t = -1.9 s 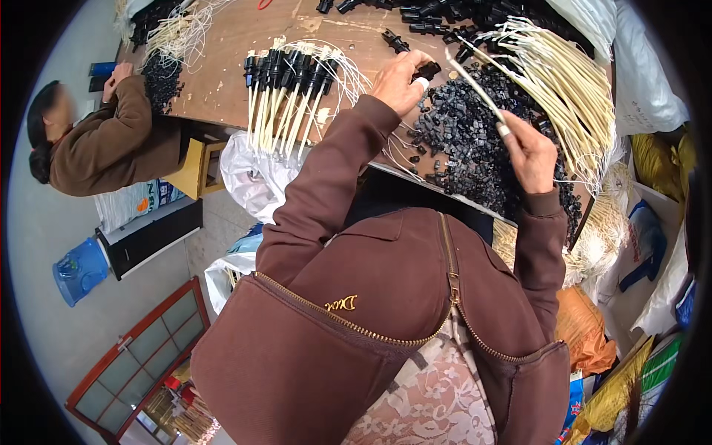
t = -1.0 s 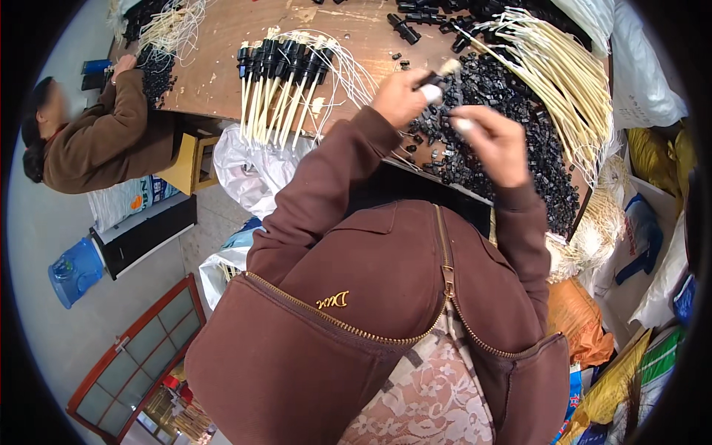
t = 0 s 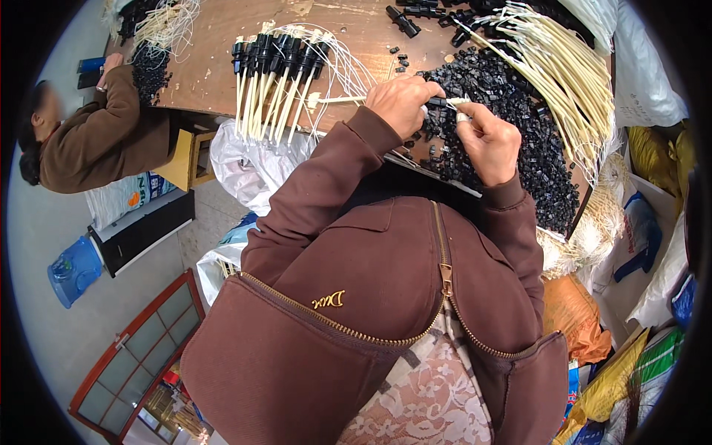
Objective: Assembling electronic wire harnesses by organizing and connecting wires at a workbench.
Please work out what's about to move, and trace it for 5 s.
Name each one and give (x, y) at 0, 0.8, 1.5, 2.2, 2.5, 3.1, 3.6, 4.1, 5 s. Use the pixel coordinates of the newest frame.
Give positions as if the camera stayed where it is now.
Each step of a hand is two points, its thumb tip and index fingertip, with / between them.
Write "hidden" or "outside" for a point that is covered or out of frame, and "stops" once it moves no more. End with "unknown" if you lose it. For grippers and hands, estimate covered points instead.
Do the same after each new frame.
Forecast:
cream sleeved wire with white leads: (389, 100) (419, 107) (382, 95) (380, 116) (417, 119) (336, 116) hidden hidden hidden
black plastic connector housing: (435, 102) (439, 101) (443, 99) (462, 113) (470, 120) (430, 114) hidden hidden hidden
cream sleeved wire with white leads: hidden hidden hidden hidden hidden hidden (499, 49) (504, 58) (466, 124)
black plastic connector housing: (403, 21) (403, 21) (403, 21) (403, 21) (403, 21) (403, 21) (403, 21) (414, 38) (432, 69)
left hand: (414, 106)/(438, 94) (424, 103)/(436, 101) (449, 104)/(464, 92) (442, 112)/(456, 90) (441, 117)/(464, 102) (406, 121)/(423, 106) (373, 45)/(381, 24) (397, 45)/(417, 28) (420, 94)/(443, 88)
right hand: (465, 121)/(461, 112) (451, 125)/(445, 117) (464, 111)/(456, 112) (461, 119)/(456, 118) (487, 113)/(484, 107) (434, 128)/(438, 106) (515, 105)/(522, 94) (541, 97)/(546, 97) (480, 132)/(482, 132)

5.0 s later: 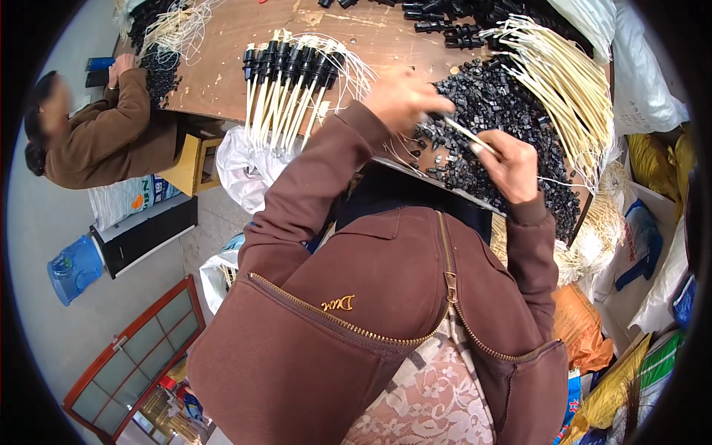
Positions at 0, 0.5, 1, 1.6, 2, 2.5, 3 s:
cream sleeved wire with white leads: (469, 135) (466, 89) (395, 111) (393, 119) (411, 145) (396, 121) (383, 111)
black plastic connector housing: (435, 82) (444, 98) (441, 110) (433, 118) (448, 141) (447, 129) (447, 117)
left hand: (427, 105)/(448, 100) (434, 111)/(445, 95) (424, 114)/(445, 102) (438, 128)/(452, 116) (428, 115)/(439, 103) (463, 123)/(483, 119) (442, 121)/(451, 113)
right hand: (483, 142)/(485, 142) (453, 135)/(456, 130) (472, 129)/(470, 120) (463, 132)/(458, 117) (462, 141)/(457, 134) (465, 122)/(459, 120) (463, 128)/(463, 124)

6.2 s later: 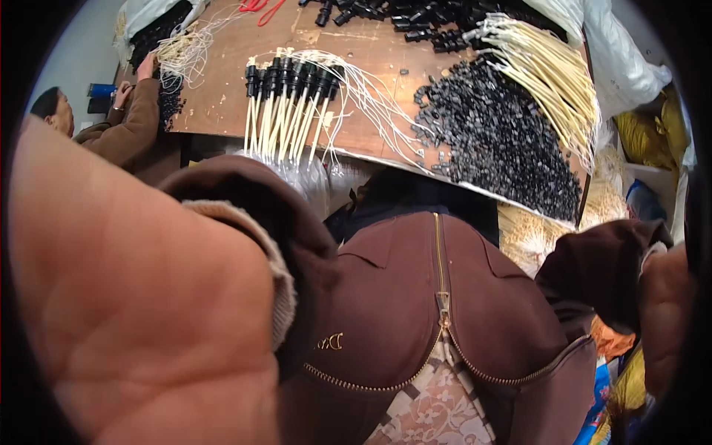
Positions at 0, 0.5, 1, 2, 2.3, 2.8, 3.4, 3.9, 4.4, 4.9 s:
cream sleeved wire with white leads: hidden hidden hidden hidden hidden (562, 74) (532, 58) (521, 80) (474, 29) (440, 64)
black plastic connector housing: hidden hidden hidden hidden hidden hidden (474, 11) (487, 56) (453, 49) (470, 65)

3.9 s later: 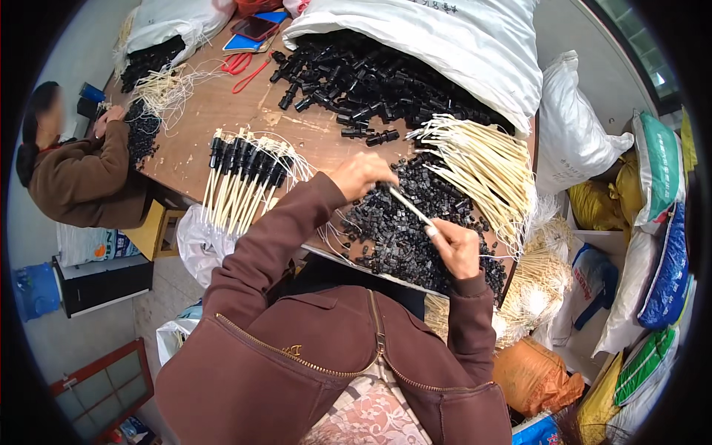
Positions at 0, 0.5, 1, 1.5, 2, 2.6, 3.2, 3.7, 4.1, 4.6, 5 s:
cream sleeved wire with white leads: (409, 207) (371, 166) (339, 195) (370, 213) (355, 220) (337, 227) (342, 220) (341, 219) (358, 221) (335, 199) (338, 192)
black plastic connector housing: (384, 185) (356, 178) (367, 193) hidden hidden (369, 227) (372, 223) (373, 221) (378, 221) (382, 214) (369, 211)
left hand: (377, 181)/(397, 173) (356, 198)/(362, 189) (350, 201)/(367, 188) (355, 215)/(374, 207) (355, 218)/(358, 217) (327, 187)/(341, 178) (331, 189)/(345, 176) (331, 187)/(341, 170) (360, 205)/(371, 194) (376, 217)/(386, 207) (366, 212)/(374, 207)
right hand: (430, 232)/(430, 223) (413, 222)/(417, 219) (393, 217)/(390, 208) (383, 221)/(379, 211) (371, 233)/(367, 228) (382, 223)/(378, 224) (385, 220)/(381, 222) (386, 218)/(383, 221) (388, 220)/(384, 221) (395, 216)/(391, 212) (386, 224)/(388, 219)

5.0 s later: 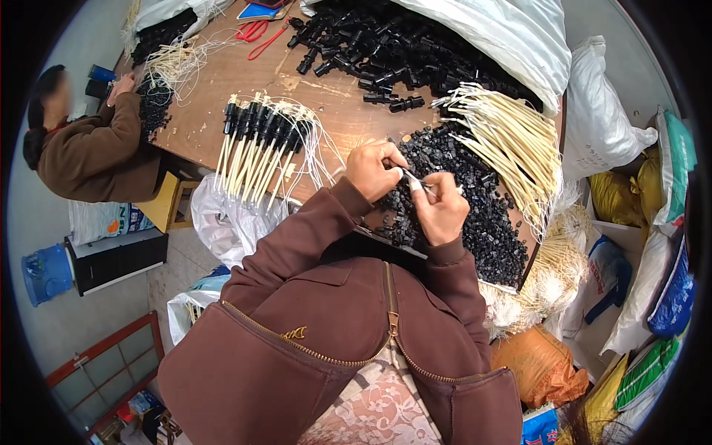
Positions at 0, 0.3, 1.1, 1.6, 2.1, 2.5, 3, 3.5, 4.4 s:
cream sleeved wire with white leads: (365, 148) (374, 141) (364, 175) (229, 157) (238, 163) (245, 169) (220, 180) (194, 149) hidden
black plastic connector housing: (398, 170) (423, 167) (390, 177) (251, 147) (191, 130) (314, 161) (291, 173) (202, 125) hidden
black plastic connector housing: (377, 98) (377, 98) (377, 98) (377, 98) (377, 98) (377, 98) (377, 98) (377, 98) (380, 123)
left hand: (396, 171)/(405, 167) (411, 175)/(426, 164) (379, 183)/(392, 173) (251, 149)/(249, 141) (198, 138)/(196, 124) (302, 166)/(316, 144) (274, 173)/(286, 155) (206, 135)/(203, 120) (383, 125)/(397, 114)
right hand: (418, 186)/(420, 180) (431, 188)/(432, 177) (410, 199)/(405, 182) (349, 184)/(350, 166) (318, 209)/(313, 197) (333, 169)/(329, 154) (320, 181)/(314, 176) (266, 242)/(257, 222) (508, 183)/(509, 173)

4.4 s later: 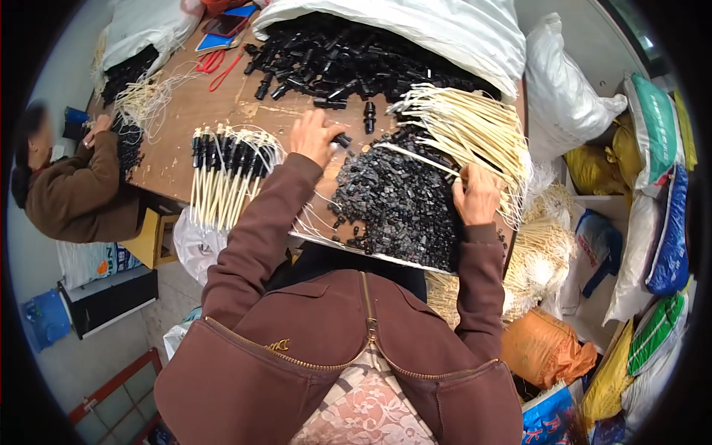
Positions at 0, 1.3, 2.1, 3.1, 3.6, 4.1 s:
cream sleeved wire with white leads: (423, 159) (357, 166) (292, 190) (334, 193) (352, 188) (314, 190)
black plastic connector housing: (339, 139) (358, 170) (365, 187) (379, 196) (382, 191) hidden
left hand: (333, 144)/(345, 130) (334, 183)/(338, 174) (331, 198)/(351, 186) (330, 152)/(343, 146) (352, 171)/(359, 167) (359, 187)/(367, 181)
right hand: (464, 180)/(464, 169) (347, 208)/(348, 198) (360, 203)/(357, 193) (385, 195)/(379, 195) (387, 190)/(381, 189) (373, 192)/(369, 190)

